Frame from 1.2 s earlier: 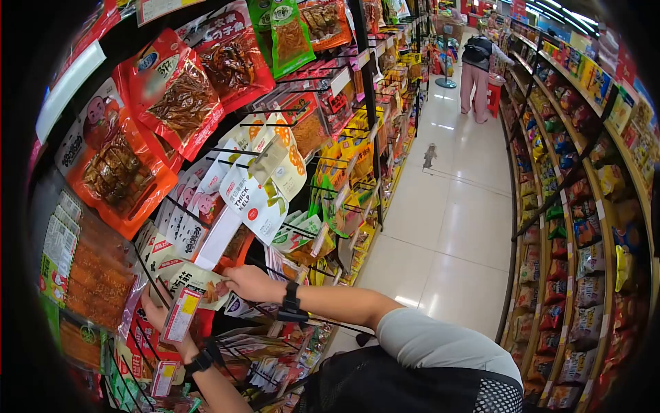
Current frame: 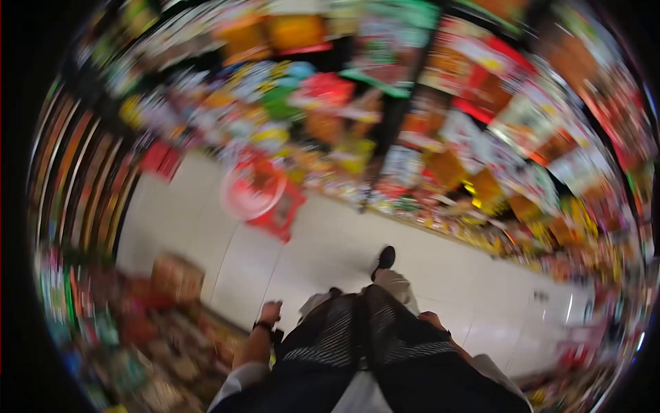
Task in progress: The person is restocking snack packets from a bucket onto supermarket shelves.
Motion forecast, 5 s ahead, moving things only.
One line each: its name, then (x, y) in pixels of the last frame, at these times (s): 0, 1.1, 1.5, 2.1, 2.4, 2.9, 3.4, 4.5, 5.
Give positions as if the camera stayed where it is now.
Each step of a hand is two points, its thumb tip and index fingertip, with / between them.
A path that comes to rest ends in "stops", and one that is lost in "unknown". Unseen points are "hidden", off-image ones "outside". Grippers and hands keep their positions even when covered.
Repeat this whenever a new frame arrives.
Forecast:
red spicy fish snack packet: (260, 178) (237, 176) (238, 176) (220, 179) (208, 178) (262, 251) (355, 332) (538, 313) (572, 328)
left hand: (285, 305)/(280, 309) (184, 265)/(186, 273) (179, 267)/(181, 274) (182, 194)/(180, 202) (207, 179)/(208, 187) (263, 249)/(276, 246) (343, 318)/(354, 314) (518, 303)/(512, 302) (562, 320)/(553, 317)
right hand: (419, 312)/(417, 313) (269, 180)/(270, 181) (256, 182)/(261, 179) (241, 190)/(242, 192) (231, 198)/(233, 195) (284, 280)/(286, 275) (352, 343)/(357, 337) (526, 319)/(526, 311) (563, 328)/(562, 322)

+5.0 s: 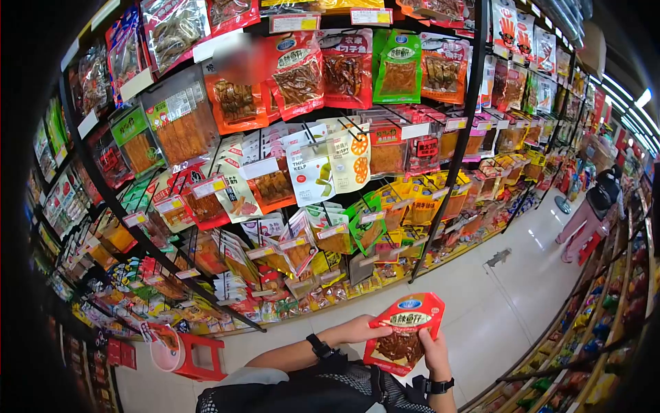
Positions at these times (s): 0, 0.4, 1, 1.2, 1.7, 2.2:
red spicy fish snack packet: (403, 333) (386, 221) (308, 92) (307, 80) stops
left hand: (391, 331)/(392, 329) (351, 198)/(355, 192) (286, 57)/(292, 56) (284, 43)/(289, 43) stops
right hand: (422, 329)/(420, 323) (417, 210)/(408, 207) (331, 72)/(323, 72) (328, 57)/(320, 58) stops

